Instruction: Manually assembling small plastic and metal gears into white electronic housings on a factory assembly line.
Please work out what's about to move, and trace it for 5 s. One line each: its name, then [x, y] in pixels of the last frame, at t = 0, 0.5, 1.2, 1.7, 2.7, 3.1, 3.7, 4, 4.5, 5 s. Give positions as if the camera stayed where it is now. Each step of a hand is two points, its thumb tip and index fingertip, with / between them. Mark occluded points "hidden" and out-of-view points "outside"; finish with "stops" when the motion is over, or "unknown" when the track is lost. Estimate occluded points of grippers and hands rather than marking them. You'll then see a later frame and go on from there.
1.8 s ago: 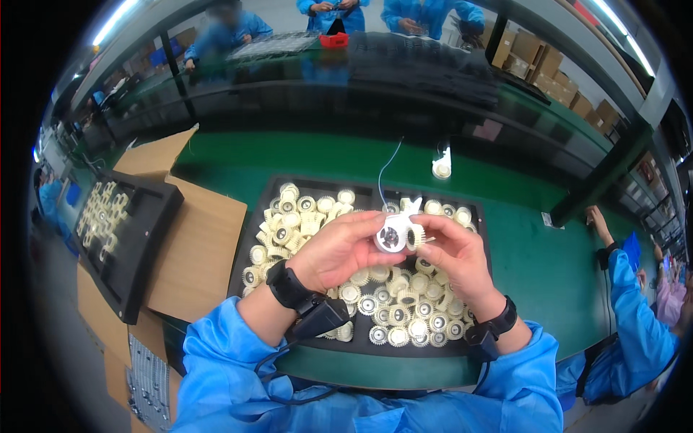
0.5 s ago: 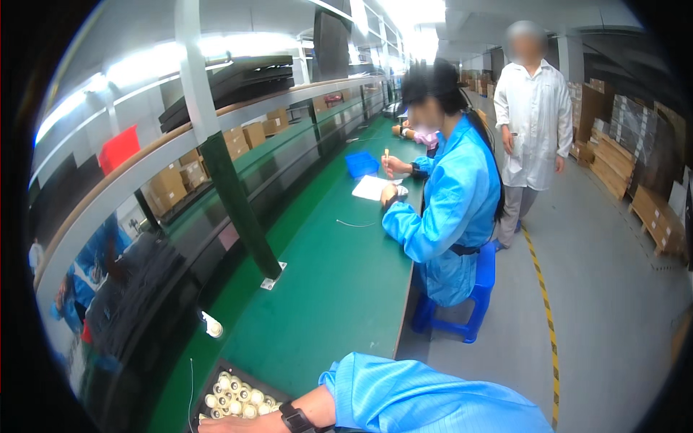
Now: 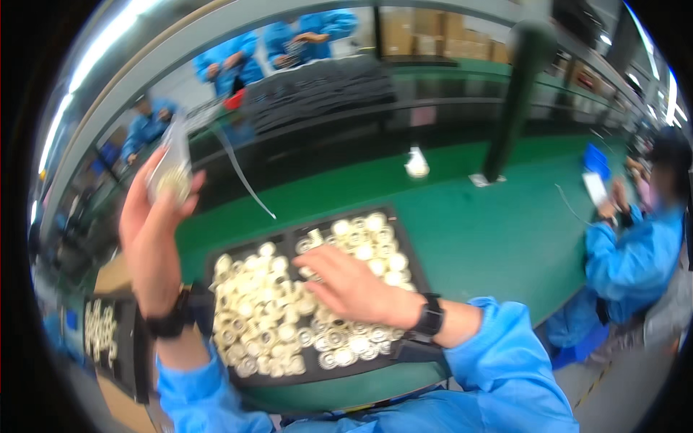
white housing with wire: [173, 165] [241, 209] [309, 192] stops
cream gear with metal hub: [171, 185] [241, 217] [311, 198] stops
left hand: [164, 194]/[163, 159] [241, 212]/[238, 211] [218, 236]/[221, 204] unknown
right hand: [303, 289]/[291, 264] [307, 320]/[302, 304] [471, 398]/[468, 401] [469, 407]/[467, 410] outside outside outside/[498, 431] [494, 414]/[494, 411] [461, 376]/[460, 370] [351, 240]/[343, 227]

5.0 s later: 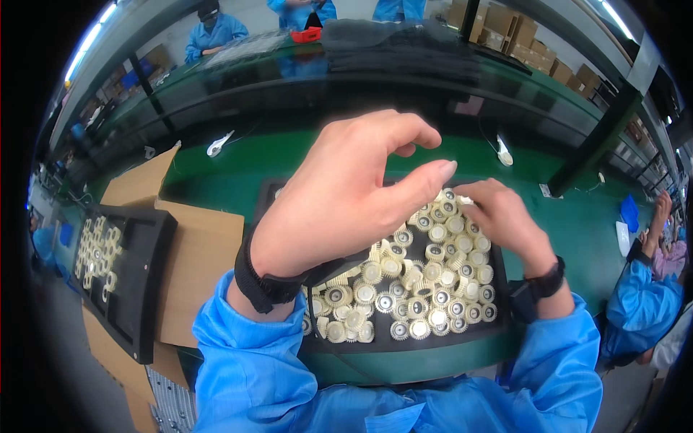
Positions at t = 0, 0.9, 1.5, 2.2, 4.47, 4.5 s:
white housing with wire: [218, 146] [218, 146] [218, 146] [281, 121] [398, 158] [406, 133]
cream gear with metal hub: [463, 202] [438, 195] [436, 194] [433, 197] [377, 174] [384, 148]
left hand: [442, 171]/[428, 144] [317, 107]/[308, 113] [269, 120]/[250, 119] [298, 120]/[297, 121] [386, 166]/[391, 147] [390, 142]/[394, 122]
right hand: [466, 212]/[460, 196] [438, 206]/[437, 182] [435, 206]/[439, 176] [432, 212]/[434, 189] [455, 197]/[451, 180] [457, 196]/[453, 182]

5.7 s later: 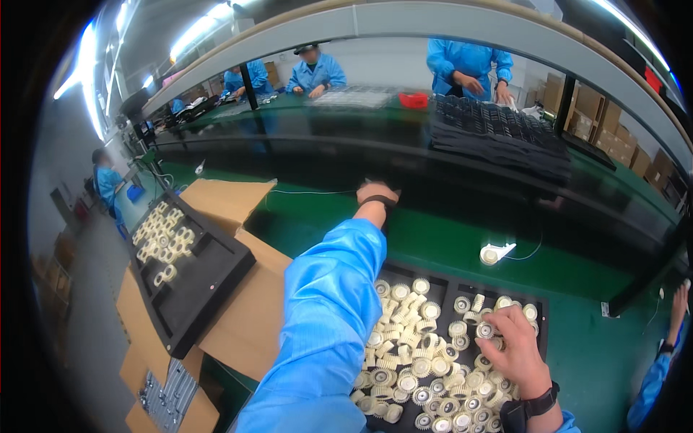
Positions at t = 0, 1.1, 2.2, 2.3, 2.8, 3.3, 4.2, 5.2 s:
white housing with wire: hidden [455, 337] [458, 336] [460, 336] [460, 341] [460, 353] [450, 224] [548, 268]
cream gear with metal hub: [486, 330] [480, 343] [486, 349] [495, 342] [480, 347] [473, 351] [446, 238] [546, 274]
left hand: [401, 191]/[379, 187] [466, 318]/[476, 317] [443, 297]/[477, 308] [446, 298]/[481, 306] [454, 317]/[478, 313] [463, 333]/[476, 327] [434, 215]/[454, 209] [496, 337]/[507, 307]
right hand: [483, 344]/[489, 320] [501, 340]/[487, 309] [485, 349]/[492, 324] [495, 343]/[500, 320] [483, 352]/[488, 322] [478, 354]/[483, 326] [502, 330]/[506, 312] [501, 330]/[497, 323]

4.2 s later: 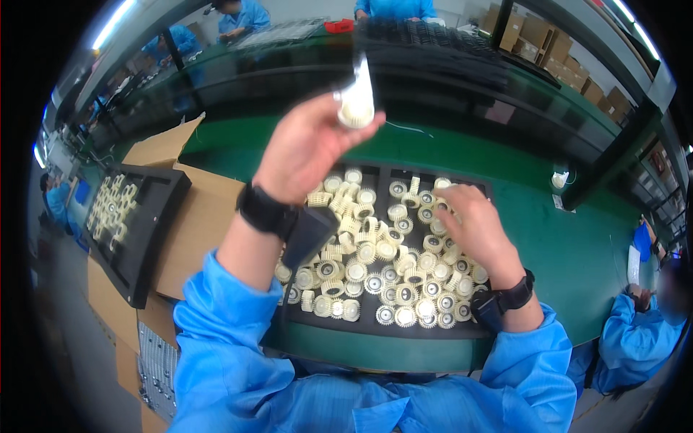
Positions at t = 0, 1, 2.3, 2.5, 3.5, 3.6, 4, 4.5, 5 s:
white housing with wire: [357, 101] [466, 125] stops
cream gear with metal hub: [355, 114] [466, 130] stops
white housing with wire: hidden hidden [214, 119] [214, 119] [268, 109] [271, 109] [279, 112] [358, 181] [371, 201]
cream gear with metal hub: [442, 206] [438, 216] [415, 214] [412, 209] [411, 204] [411, 205] [408, 201] [413, 218] [401, 211]
left hand: [341, 96]/[364, 92] [434, 212]/[439, 181] [365, 96]/[350, 93] [317, 110]/[302, 110] [267, 122]/[256, 119] [274, 122]/[265, 119] [283, 103]/[282, 105] [376, 150]/[390, 163] [379, 180]/[408, 195]
right hand: [442, 213]/[443, 193] [438, 207]/[433, 201] [419, 221]/[416, 204] [418, 222]/[416, 204] [422, 237]/[423, 215] [422, 239]/[422, 216] [420, 229]/[419, 208] [425, 227]/[419, 195] [419, 230]/[411, 200]

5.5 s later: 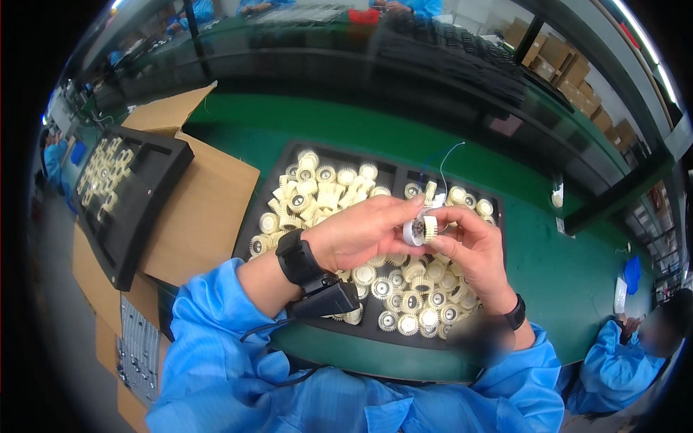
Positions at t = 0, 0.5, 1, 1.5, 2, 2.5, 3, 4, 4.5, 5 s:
white housing with wire: [418, 228] [406, 233] [399, 238] [442, 154] [397, 101] [473, 115] stops
cream gear with metal hub: [430, 228] [425, 228] [411, 238] [457, 170] [395, 106] [486, 119] stops
cream gear with metal hub: hidden hidden hidden hidden hidden [416, 243] [445, 215] [431, 217] stops
left hand: [421, 193]/[438, 219] [427, 202]/[443, 222] [427, 211]/[440, 230] [392, 128]/[411, 141] [379, 96]/[381, 102] [430, 116]/[424, 113] [418, 222]/[420, 211] [418, 217]/[418, 216] stops
right hand: [433, 239]/[430, 215] [437, 239]/[434, 213] [427, 251]/[435, 226] [442, 240]/[448, 221] [405, 278]/[419, 261] [423, 250]/[422, 231] [451, 209]/[442, 201] [429, 231]/[436, 207] [427, 234]/[433, 210] [426, 235]/[432, 211]

